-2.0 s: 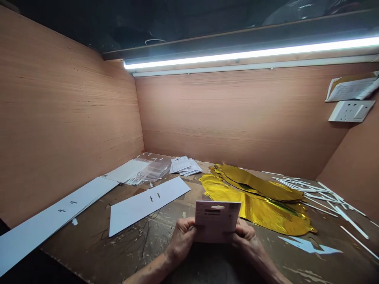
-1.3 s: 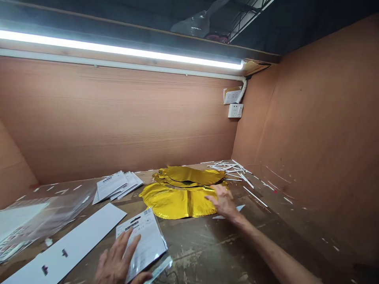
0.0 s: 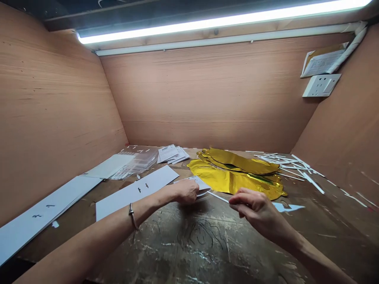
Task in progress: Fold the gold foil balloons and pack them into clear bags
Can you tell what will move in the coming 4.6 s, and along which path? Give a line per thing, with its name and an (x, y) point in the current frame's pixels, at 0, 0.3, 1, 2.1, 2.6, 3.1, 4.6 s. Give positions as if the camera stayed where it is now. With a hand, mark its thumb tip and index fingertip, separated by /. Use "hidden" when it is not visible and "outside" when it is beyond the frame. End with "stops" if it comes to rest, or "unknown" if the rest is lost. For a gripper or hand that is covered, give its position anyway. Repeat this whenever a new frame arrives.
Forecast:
printed card package in clear bag: (198, 187) (197, 191) (194, 199) (196, 206) (198, 207) (197, 207) hidden
thin white straw: (219, 197) (209, 199) hidden hidden hidden hidden hidden
left hand: (195, 198)/(191, 201) (202, 206)/(200, 207) (198, 219)/(197, 218) unknown
right hand: (234, 203)/(231, 210) (220, 194)/(216, 202) (218, 210)/(217, 207) (217, 222)/(220, 226) (233, 271)/(240, 283) (270, 214)/(257, 201) (266, 166)/(263, 162)

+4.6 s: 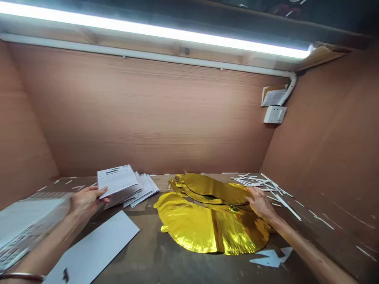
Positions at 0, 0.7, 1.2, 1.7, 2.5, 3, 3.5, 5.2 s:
gold foil balloon: (213, 188) (213, 188) (213, 188) (222, 190) (204, 229) outside outside outside
right hand: (249, 197)/(244, 190) (241, 182)/(241, 180) (236, 175)/(236, 173) (235, 183)/(236, 182) unknown

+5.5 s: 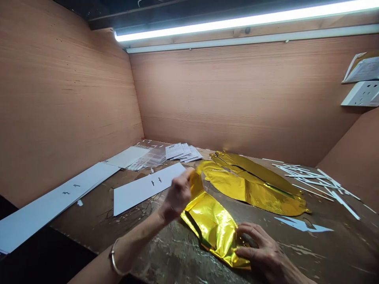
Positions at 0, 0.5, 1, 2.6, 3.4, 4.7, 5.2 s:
gold foil balloon: (212, 219) (213, 225) (216, 224) (217, 232) (207, 210) stops
left hand: (194, 183)/(201, 179) (226, 251)/(232, 235) (226, 259)/(237, 245) (207, 259)/(221, 247) (202, 222)/(204, 214) (203, 229)/(207, 223) (201, 229)/(207, 216)
right hand: (247, 256)/(237, 256) (250, 243)/(240, 228) (229, 196)/(222, 189) (247, 240)/(232, 231) unknown

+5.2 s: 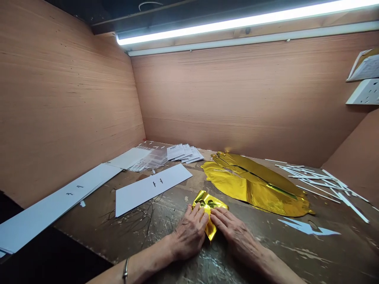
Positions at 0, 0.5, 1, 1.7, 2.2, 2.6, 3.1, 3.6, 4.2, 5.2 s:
gold foil balloon: (209, 211) (210, 209) (212, 208) (217, 212) (218, 211) (213, 229) hidden hidden (205, 226) hidden
white folding card with printed face: (154, 188) (154, 188) (154, 188) (154, 188) (154, 188) (154, 188) (157, 185) (161, 183) (179, 209) (207, 216)
left hand: (202, 231)/(209, 218) (199, 227)/(206, 223) (207, 226)/(209, 222) (209, 218)/(207, 214) (211, 219)/(212, 217) (201, 214)/(204, 214) (151, 204)/(148, 189) (144, 200)/(148, 201) (142, 200)/(133, 192) (213, 260)/(211, 214)
right hand: (222, 227)/(208, 217) (224, 226)/(217, 228) (227, 221)/(222, 224) (232, 219)/(230, 210) (231, 222)/(225, 203) (223, 222)/(223, 227) unknown

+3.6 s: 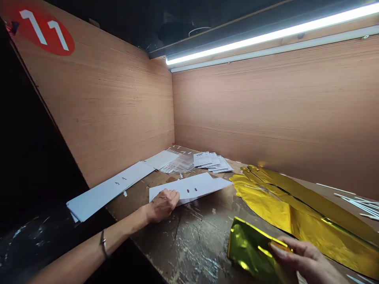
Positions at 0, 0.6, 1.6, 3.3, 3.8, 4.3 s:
white folding card with printed face: (191, 188) (208, 219) (242, 237) hidden hidden (262, 200)
clear plastic bag: hidden hidden hidden (185, 162) (186, 164) (208, 197)
left hand: (174, 202)/(177, 203) (176, 201)/(167, 192) outside/(244, 235) (189, 159)/(188, 158) (187, 157)/(184, 156) (203, 193)/(205, 194)

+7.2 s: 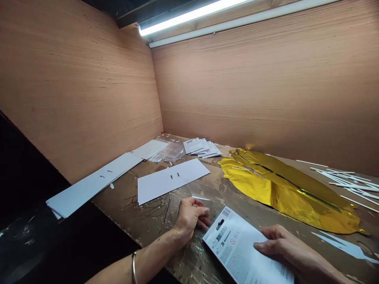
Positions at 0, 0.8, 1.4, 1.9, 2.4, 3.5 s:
white folding card with printed face: (246, 248) (235, 242) (238, 216) (241, 214) (240, 212) hidden
clear plastic bag: (192, 217) (202, 204) (229, 168) (241, 214) (240, 212) hidden
left hand: (211, 209)/(203, 207) (198, 198)/(196, 207) (232, 203)/(234, 199) (231, 217)/(240, 214) (226, 211)/(234, 213) unknown
right hand: (255, 244)/(254, 244) (248, 237)/(242, 240) (258, 218)/(253, 204) (261, 220)/(251, 219) (255, 226)/(250, 226) (371, 195)/(373, 182)

